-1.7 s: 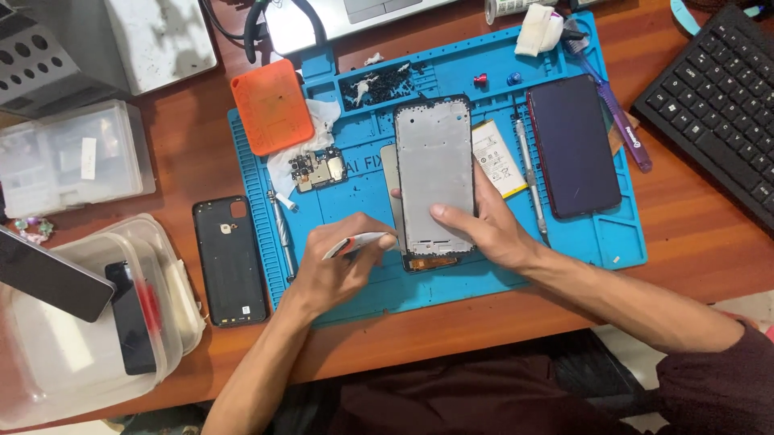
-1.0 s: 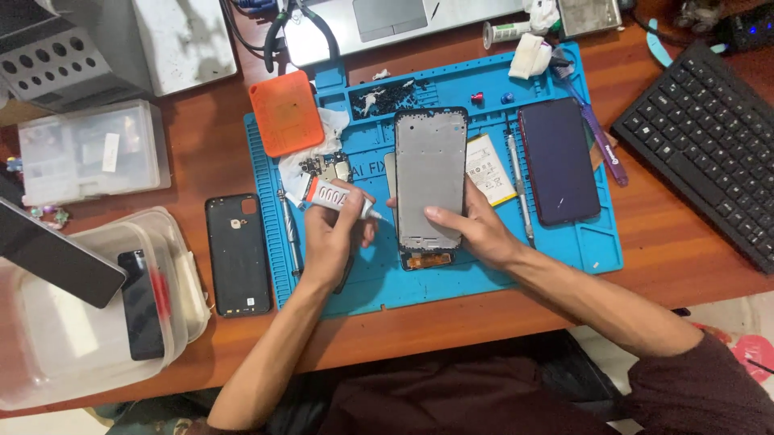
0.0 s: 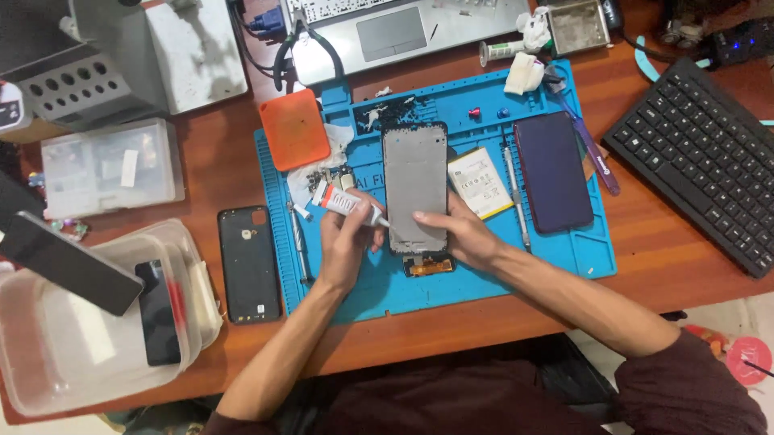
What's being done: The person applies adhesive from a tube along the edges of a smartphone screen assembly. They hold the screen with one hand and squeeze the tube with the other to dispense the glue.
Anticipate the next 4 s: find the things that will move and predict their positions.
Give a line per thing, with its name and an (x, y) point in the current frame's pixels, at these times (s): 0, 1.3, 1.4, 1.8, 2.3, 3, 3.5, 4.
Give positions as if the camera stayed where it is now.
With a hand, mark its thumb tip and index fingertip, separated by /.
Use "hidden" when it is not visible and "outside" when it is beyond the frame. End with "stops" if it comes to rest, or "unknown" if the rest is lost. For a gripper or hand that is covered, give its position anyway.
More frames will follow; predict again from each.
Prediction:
gray phone screen frame with black rim: (416, 188) (415, 184) (413, 191) (418, 191) (422, 188) (451, 163) (459, 161) (460, 162)
white and orange glue tube: (348, 204) (347, 201) (348, 206) (350, 214) (355, 227) (366, 242) stops
left hand: (366, 201)/(383, 211) (369, 205)/(384, 211) (365, 199)/(379, 207) (373, 207)/(382, 214) (388, 217)/(396, 219) (395, 228)/(398, 226) stops
right hand: (411, 215)/(409, 189) (398, 220)/(400, 195) (395, 217)/(396, 192) (409, 207)/(405, 190) (418, 196)/(408, 181) (428, 199)/(433, 166) stops

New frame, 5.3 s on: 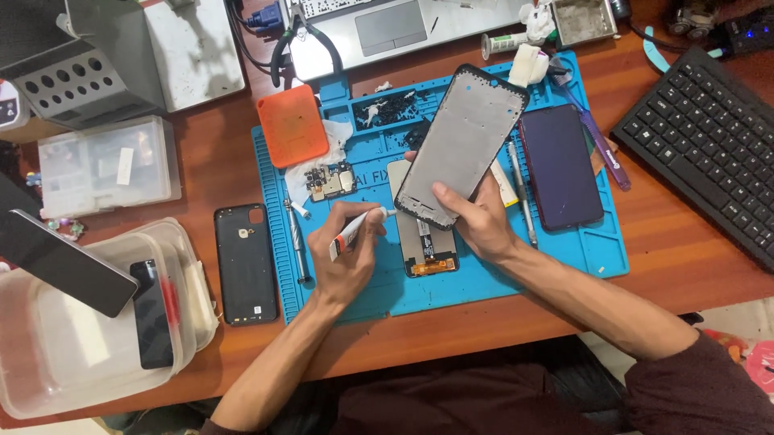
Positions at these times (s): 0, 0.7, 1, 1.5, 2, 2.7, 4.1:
gray phone screen frame with black rim: (462, 146) (461, 149) (460, 150) (460, 149) (458, 150) (452, 155) (426, 176)
white and orange glue tube: (357, 230) (354, 230) (357, 231) (363, 234) (366, 235) (354, 236) (335, 210)
left hand: (378, 208)/(381, 209) (374, 207)/(378, 208) (379, 210)/(383, 212) (385, 215)/(389, 218) (390, 216)/(393, 219) (382, 215)/(389, 223) (309, 180)/(351, 206)
right hand: (429, 183)/(436, 152) (430, 185)/(435, 157) (432, 185)/(434, 157) (433, 187)/(432, 156) (431, 187)/(432, 152) (424, 190)/(427, 164) (415, 201)/(407, 180)

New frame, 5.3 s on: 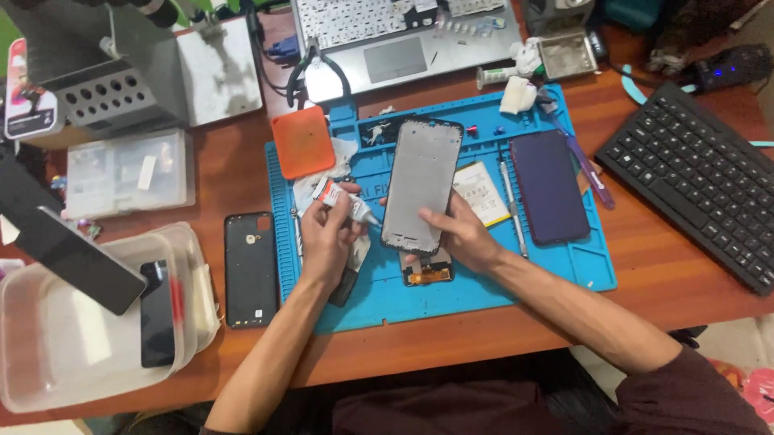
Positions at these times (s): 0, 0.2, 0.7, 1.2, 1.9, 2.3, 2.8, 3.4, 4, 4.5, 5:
gray phone screen frame with black rim: (422, 186) (422, 185) (425, 181) (424, 182) (425, 181) (426, 180) (446, 166) stops
white and orange glue tube: (345, 202) (345, 207) (378, 252) (385, 260) (386, 261) (384, 255) (373, 246) stops
left hand: (349, 193)/(359, 190) (366, 204)/(366, 196) (405, 244)/(405, 238) (413, 251)/(417, 249) (415, 252)/(417, 252) (412, 245)/(416, 246) (400, 237)/(403, 236) stops
right hand: (418, 208)/(406, 193) (421, 204)/(405, 191) (426, 198)/(405, 182) (423, 196)/(406, 173) (423, 196)/(407, 173) (417, 211)/(404, 178) (437, 189)/(423, 168) (441, 188)/(430, 164) (439, 188)/(426, 166) stops

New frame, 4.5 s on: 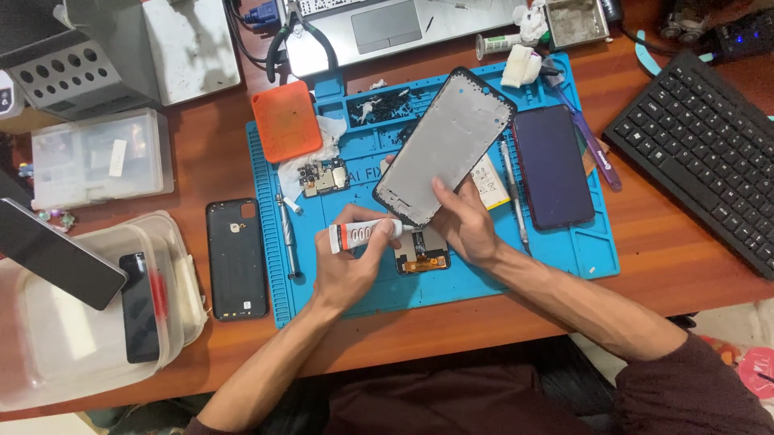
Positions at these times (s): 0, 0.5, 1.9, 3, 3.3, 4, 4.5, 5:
left hand: (390, 223)/(395, 223) (392, 223)/(397, 224) (337, 205)/(382, 224) (383, 217)/(381, 221) (382, 220)/(384, 225) stops
right hand: (433, 175)/(419, 148) (436, 175)/(419, 153) (437, 176)/(420, 154) (429, 179)/(413, 153) (429, 180)/(413, 152) (413, 195)/(409, 153) stops

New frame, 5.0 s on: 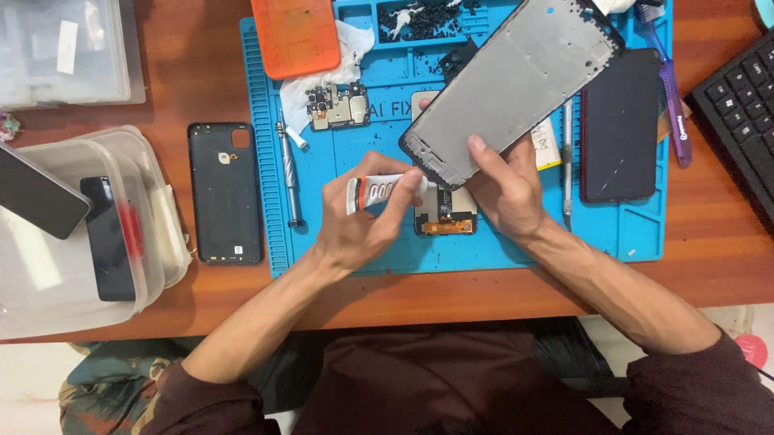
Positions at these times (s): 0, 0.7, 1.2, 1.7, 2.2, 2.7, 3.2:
white and orange glue tube: (383, 190) (384, 188) (384, 187) (381, 188) (377, 185) (376, 185) (367, 177)
left hand: (417, 177)/(421, 181) (414, 171)/(416, 178) (413, 169)/(414, 178) (417, 170)/(418, 178) (408, 164)/(412, 174) (408, 164)/(409, 176) (398, 156)/(402, 167)

